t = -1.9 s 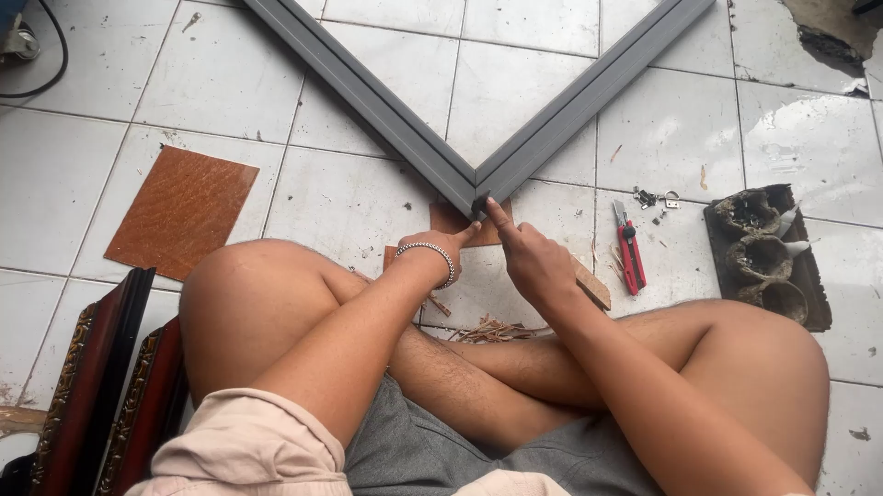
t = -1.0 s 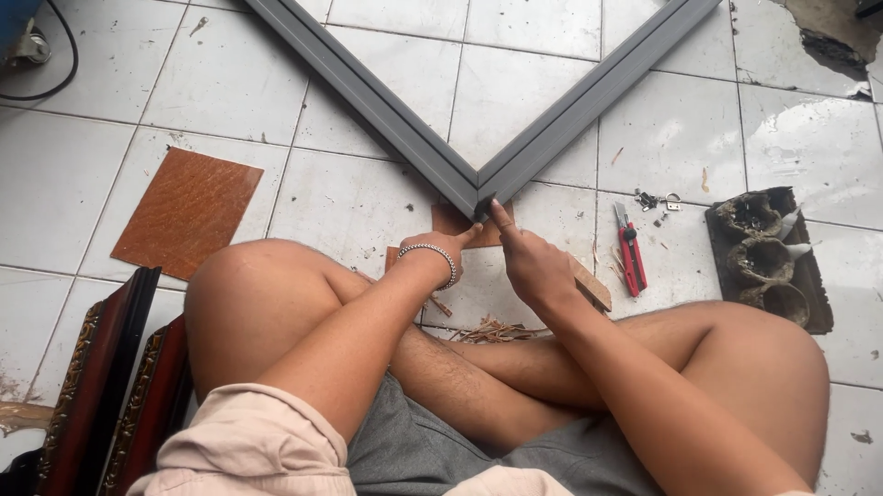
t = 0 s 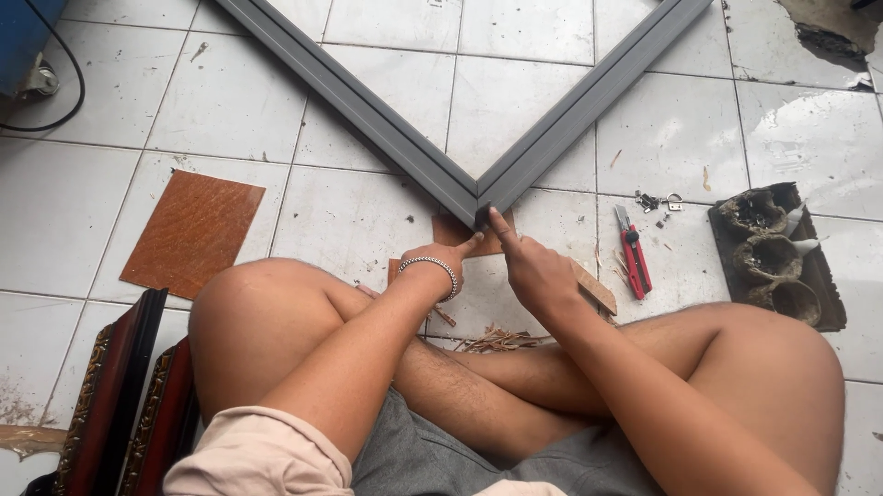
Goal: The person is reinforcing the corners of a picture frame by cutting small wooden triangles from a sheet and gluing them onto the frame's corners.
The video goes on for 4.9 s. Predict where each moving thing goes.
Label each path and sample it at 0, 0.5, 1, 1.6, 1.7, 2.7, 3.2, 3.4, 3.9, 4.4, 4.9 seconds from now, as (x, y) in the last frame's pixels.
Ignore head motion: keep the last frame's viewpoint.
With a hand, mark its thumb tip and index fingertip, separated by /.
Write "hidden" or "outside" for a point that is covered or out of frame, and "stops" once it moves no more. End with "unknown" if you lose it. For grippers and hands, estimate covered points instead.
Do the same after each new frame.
small hammer with wooden handle: (491, 223) (498, 221) (618, 216) (601, 188) stops
small metal V-nail: hidden hidden hidden hidden hidden hidden hidden hidden (551, 216) (513, 210) (456, 197)
left hand: (460, 278)/(473, 243) (464, 278)/(474, 243) (466, 266)/(475, 234) (477, 243)/(476, 224) (473, 223)/(472, 203) (451, 248)/(456, 215) stops
right hand: (512, 247)/(494, 212) (512, 243)/(497, 210) (605, 227)/(622, 213) (582, 221)/(578, 214) (578, 220)/(574, 213) (578, 219)/(581, 218) (516, 202)/(516, 198) (564, 203)/(562, 195) (555, 214)/(566, 217) (518, 206)/(518, 204) (496, 205)/(494, 197)

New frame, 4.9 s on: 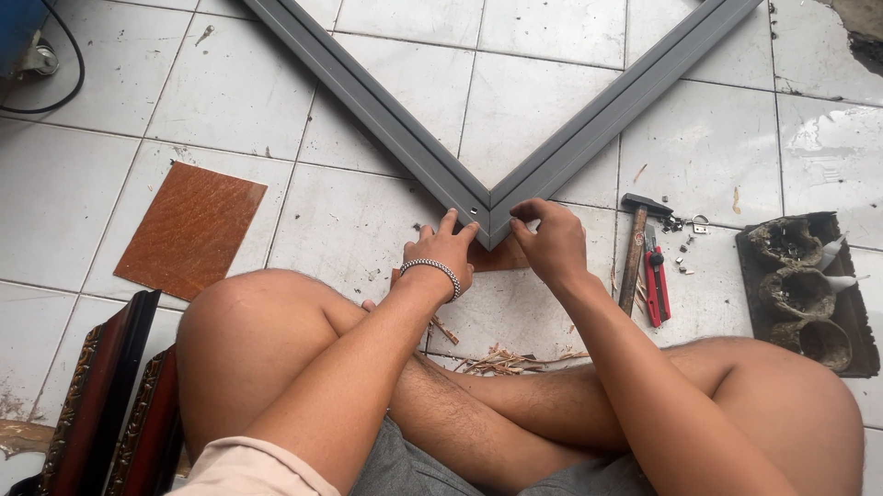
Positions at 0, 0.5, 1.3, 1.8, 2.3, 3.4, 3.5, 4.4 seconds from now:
small metal V-nail: (473, 211) (476, 208) (494, 236) stops
left hand: (465, 267)/(471, 227) (462, 265)/(460, 224) (466, 267)/(465, 224) (467, 268)/(465, 224) (473, 297)/(487, 252) (476, 308)/(490, 254) stops
right hand: (516, 223)/(514, 213) (482, 210)/(479, 207) (503, 241)/(500, 235) (528, 234)/(532, 221) (620, 242)/(645, 213) (505, 236)/(501, 228) (509, 237)/(506, 231) (500, 237)/(498, 229)

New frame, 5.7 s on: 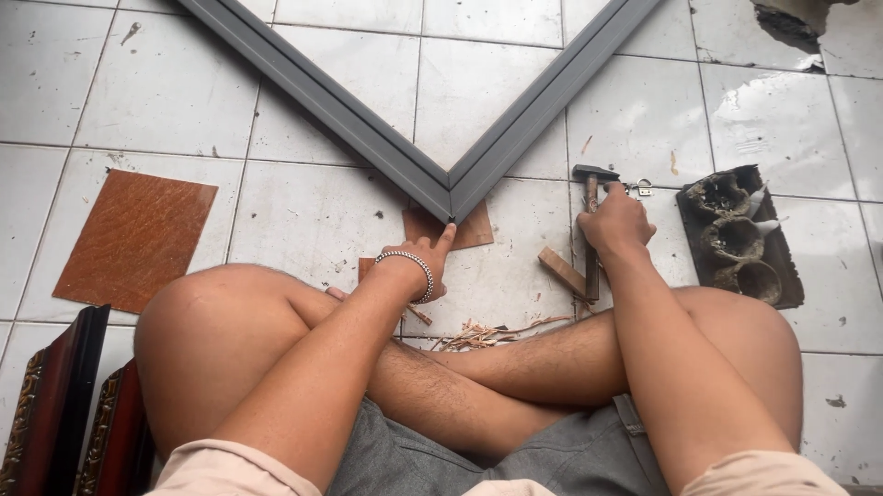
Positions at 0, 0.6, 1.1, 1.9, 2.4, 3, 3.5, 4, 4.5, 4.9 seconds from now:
small hammer with wooden handle: (590, 207) (531, 213) (493, 229) (464, 219) (475, 198) (460, 210) (467, 205) (467, 215) (470, 205) (581, 208)
left hand: (440, 287)/(447, 230) (440, 283)/(453, 233) (424, 265)/(451, 228) (428, 263)/(453, 227) (430, 266)/(454, 225) (433, 258)/(450, 228) (432, 256)/(449, 224) (432, 257)/(452, 229) (436, 256)/(450, 226) (442, 256)/(450, 213)
right hand: (586, 216)/(611, 193) (523, 215)/(527, 208) (496, 232)/(495, 214) (487, 234)/(473, 204) (490, 217)/(484, 175) (480, 230)/(465, 199) (482, 224)/(469, 196) (481, 232)/(469, 211) (488, 224)/(480, 204) (584, 227)/(586, 205)

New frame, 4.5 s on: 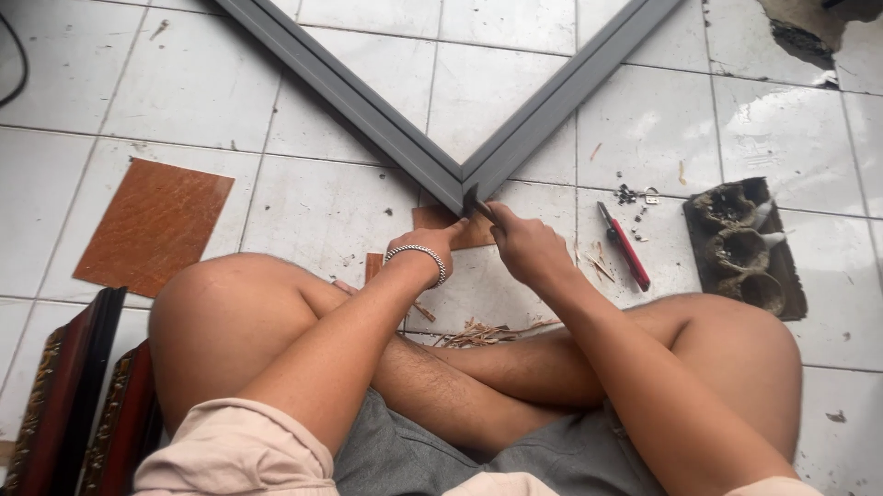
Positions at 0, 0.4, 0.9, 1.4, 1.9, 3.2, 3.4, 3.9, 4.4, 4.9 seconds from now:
small hammer with wooden handle: (486, 211) (591, 222) (596, 241) stops
gray picture frame: (461, 186) (461, 186) (461, 182) (464, 190) (468, 194) (475, 199) stops
pointed wooden block: (580, 289) (580, 289) (546, 236) (483, 132) (462, 147) (474, 158) stops
left hand: (446, 261)/(461, 232) (452, 261)/(462, 220) (462, 216)/(453, 228) (448, 192)/(441, 221) (449, 195)/(441, 210) (449, 191)/(431, 201) (419, 199)/(422, 165) (355, 269)/(396, 208) (451, 267)/(445, 201) (485, 248)/(489, 192)
right hand: (499, 231)/(493, 212) (593, 240)/(595, 219) (538, 222)/(551, 215) (495, 111)/(505, 118) (454, 134)/(459, 118) (507, 148)/(523, 140) (609, 212)/(624, 206) (674, 274)/(687, 263) (696, 251)/(691, 246) (673, 228)/(665, 220)

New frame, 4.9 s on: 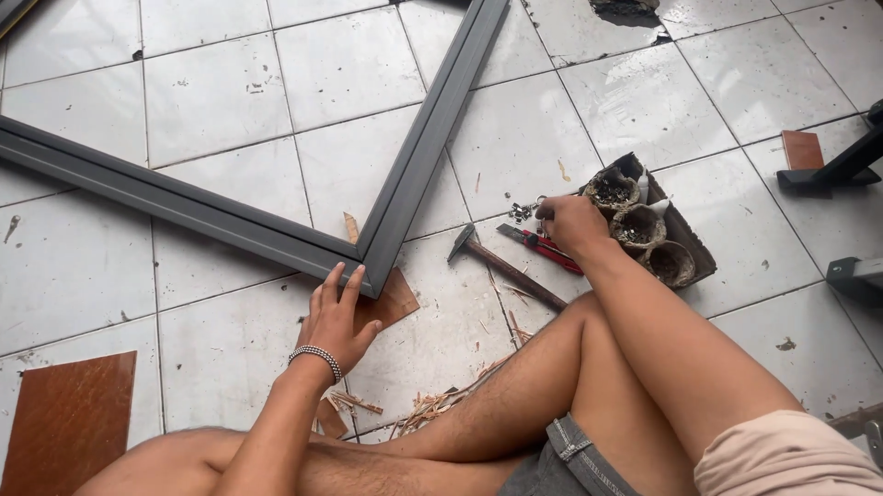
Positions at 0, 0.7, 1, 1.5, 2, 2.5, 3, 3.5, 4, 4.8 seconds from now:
small metal V-nail: hidden (540, 206) (510, 206) (350, 234) (332, 250) (334, 250) (335, 243) (326, 253) (339, 247) (342, 249)
right hand: (550, 225)/(541, 219) (546, 214)/(543, 202) (515, 213)/(515, 202) (362, 240)/(356, 228) (347, 250)/(331, 222) (345, 255)/(334, 220) (348, 245)/(341, 235) (339, 251)/(332, 245) (351, 249)/(348, 242) (350, 251)/(348, 241)

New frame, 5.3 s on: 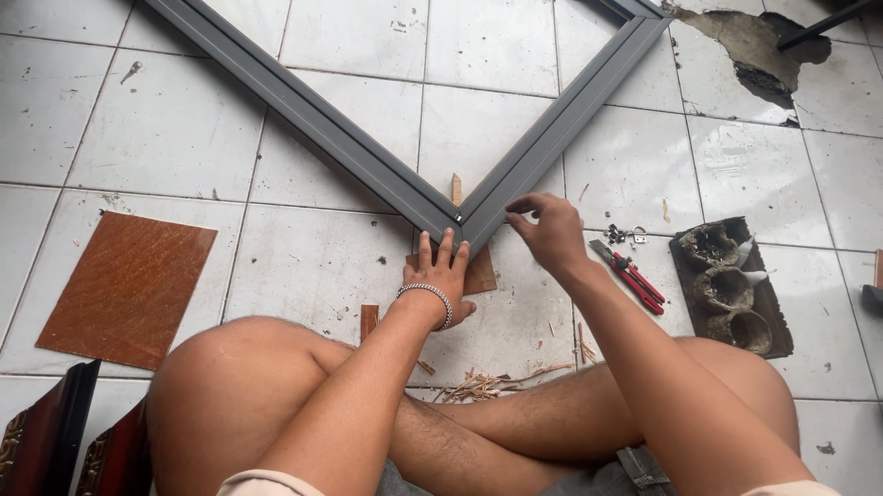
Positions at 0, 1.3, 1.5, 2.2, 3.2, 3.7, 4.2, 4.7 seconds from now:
small hammer with wooden handle: (568, 244) (568, 244) (568, 244) (568, 244) (568, 244) (581, 267) (591, 232) (511, 237)
left hand: (467, 306)/(462, 246) (469, 303)/(464, 242) (468, 303)/(464, 243) (469, 303)/(465, 243) (469, 304)/(464, 243) (474, 305)/(470, 245) (475, 310)/(474, 271) (478, 322)/(463, 298)
right hand: (510, 215)/(510, 206) (467, 208)/(464, 201) (467, 208)/(464, 201) (468, 209)/(465, 202) (471, 209)/(467, 201) (586, 273)/(598, 249) (580, 265)/(579, 239) (519, 272)/(508, 227)

